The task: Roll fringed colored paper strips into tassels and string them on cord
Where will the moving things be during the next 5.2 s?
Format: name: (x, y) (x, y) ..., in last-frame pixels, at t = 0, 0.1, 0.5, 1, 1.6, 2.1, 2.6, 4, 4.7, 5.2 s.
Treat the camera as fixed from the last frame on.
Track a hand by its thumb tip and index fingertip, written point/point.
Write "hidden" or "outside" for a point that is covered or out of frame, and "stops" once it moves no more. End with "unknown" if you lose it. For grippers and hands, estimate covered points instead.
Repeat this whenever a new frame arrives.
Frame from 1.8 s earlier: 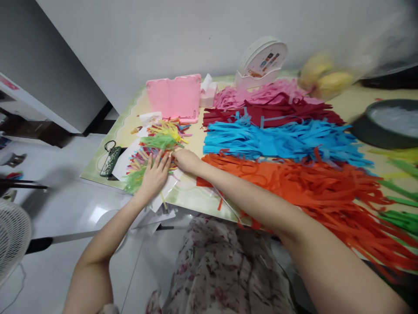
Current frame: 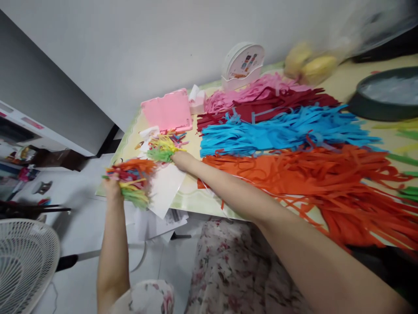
multicolored paper strip bundle: (132, 180) (113, 172) (205, 161) (242, 153) (241, 151) (239, 153) (248, 158) (254, 159) (257, 161) (254, 163)
needle with white cord: hidden hidden (226, 112) (258, 118) (247, 126) (263, 125) (271, 137) (272, 141) (274, 142) (320, 119)
left hand: (117, 164)/(120, 163) (95, 156)/(102, 156) (217, 136)/(212, 136) (258, 141)/(248, 133) (251, 131)/(241, 133) (246, 126)/(237, 129) (260, 135)/(254, 138) (270, 144)/(261, 145) (268, 143)/(262, 143) (266, 142)/(260, 143)
right hand: (171, 167)/(172, 160) (168, 166)/(170, 160) (227, 112)/(219, 114) (251, 125)/(250, 127) (246, 124)/(249, 125) (266, 112)/(271, 114) (273, 136)/(270, 132) (271, 138)/(273, 147) (272, 145)/(267, 140) (377, 86)/(385, 100)

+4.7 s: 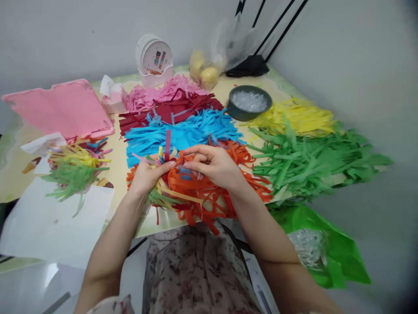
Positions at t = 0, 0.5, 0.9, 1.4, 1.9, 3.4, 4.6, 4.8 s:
multicolored paper strip bundle: (174, 181) (172, 181) (169, 178) (162, 174) (163, 175) (172, 179) (171, 186) (173, 186)
needle with white cord: (183, 160) (208, 140) (177, 158) (180, 147) (177, 149) (241, 128) (167, 155) (168, 151)
left hand: (178, 163)/(176, 160) (178, 160)/(175, 158) (175, 160)/(165, 160) (156, 148)/(153, 146) (165, 153)/(162, 151) (176, 161)/(173, 158) (179, 168)/(174, 175) (179, 167)/(177, 168)
right hand: (181, 166)/(179, 157) (233, 118)/(238, 126) (179, 158)/(178, 156) (179, 148)/(182, 149) (182, 151)/(180, 154) (266, 94)/(264, 109) (163, 158)/(161, 157) (168, 151)/(170, 151)

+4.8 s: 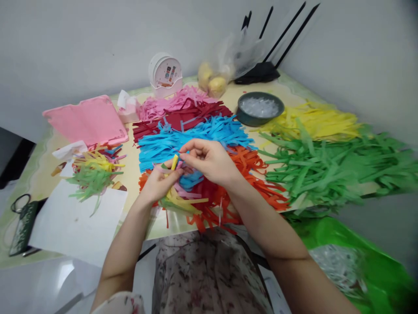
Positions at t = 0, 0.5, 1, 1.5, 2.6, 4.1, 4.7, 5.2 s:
multicolored paper strip bundle: (183, 188) (178, 185) (181, 185) (182, 185) (183, 189) (186, 187) (183, 189) (182, 168)
needle with white cord: (179, 155) (177, 155) (182, 156) (182, 159) (178, 158) (191, 153) (176, 166) (204, 131)
left hand: (189, 171)/(187, 172) (176, 160)/(174, 157) (179, 161)/(181, 157) (180, 162)/(181, 162) (189, 172)/(178, 167) (187, 166)/(186, 163) (185, 171)/(180, 182) (135, 145)/(153, 147)
right hand: (179, 156)/(180, 156) (176, 155)/(182, 157) (186, 159)/(181, 160) (183, 160)/(186, 166) (174, 159)/(175, 160) (191, 150)/(193, 151) (170, 169)/(167, 166) (199, 133)/(207, 137)

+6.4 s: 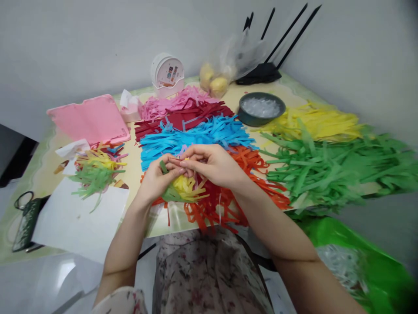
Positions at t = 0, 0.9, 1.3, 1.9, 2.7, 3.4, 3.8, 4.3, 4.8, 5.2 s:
multicolored paper strip bundle: (185, 188) (184, 181) (183, 180) (182, 181) (184, 197) (210, 211) stops
multicolored paper strip bundle: (98, 170) (98, 170) (98, 170) (98, 170) (98, 170) (93, 164) (91, 162) (140, 165) (155, 172) (173, 180)
needle with white cord: (178, 160) (188, 149) (182, 156) (181, 156) (233, 147) (184, 154) (190, 153) (182, 151) (178, 150) (181, 154)
left hand: (190, 169)/(182, 168) (169, 156)/(167, 159) (171, 156)/(170, 154) (174, 158)/(172, 157) (164, 177)/(171, 172) (115, 160)/(115, 148) (112, 152)/(114, 149) (135, 141)/(136, 142) unknown
right hand: (177, 163)/(179, 164) (187, 154)/(186, 155) (184, 160)/(183, 164) (182, 162)/(182, 163) (270, 112)/(264, 115) (176, 160)/(184, 159) (183, 159)/(190, 159) (181, 156)/(185, 156) (180, 153)/(179, 156) (180, 156)/(181, 159)

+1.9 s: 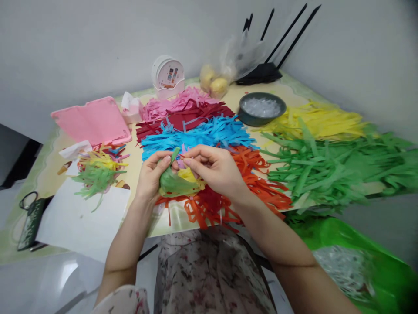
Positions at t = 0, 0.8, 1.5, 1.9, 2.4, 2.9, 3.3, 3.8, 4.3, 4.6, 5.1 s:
multicolored paper strip bundle: (182, 181) (184, 197) (210, 210) stops
multicolored paper strip bundle: (101, 171) (101, 171) (95, 165) (93, 163) (140, 165) (156, 172) (173, 179) (175, 179) (176, 181) (176, 180) (181, 182)
needle with white cord: (181, 156) (230, 146) (183, 153) (189, 153) (182, 151) (178, 150) (181, 154) (182, 154) (180, 158) stops
left hand: (174, 158)/(172, 157) (165, 177)/(171, 172) (117, 161)/(117, 149) (114, 153)/(116, 150) (136, 142)/(137, 143) unknown
right hand: (182, 161)/(182, 163) (263, 112)/(259, 115) (175, 159)/(183, 158) (182, 159)/(189, 159) (180, 156)/(184, 156) (180, 153)/(179, 156) (180, 156)/(181, 159) (182, 157)/(183, 160) (177, 160)/(177, 152) (178, 161)/(179, 155) (179, 163)/(176, 159)

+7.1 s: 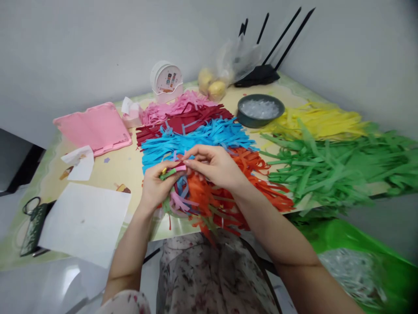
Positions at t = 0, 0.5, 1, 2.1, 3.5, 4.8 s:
needle with white cord: (183, 160) (184, 157) (188, 155) (180, 161) (172, 161) (170, 162)
left hand: (188, 171)/(182, 168) (188, 170)/(183, 169) (167, 163)/(161, 159) (172, 161)/(170, 159) (183, 176)/(177, 173) (187, 171)/(178, 168)
right hand: (179, 163)/(180, 163) (186, 160)/(187, 162) (191, 160)/(195, 159) (182, 165)/(181, 169) (170, 164)/(169, 165) (172, 165)/(169, 166)

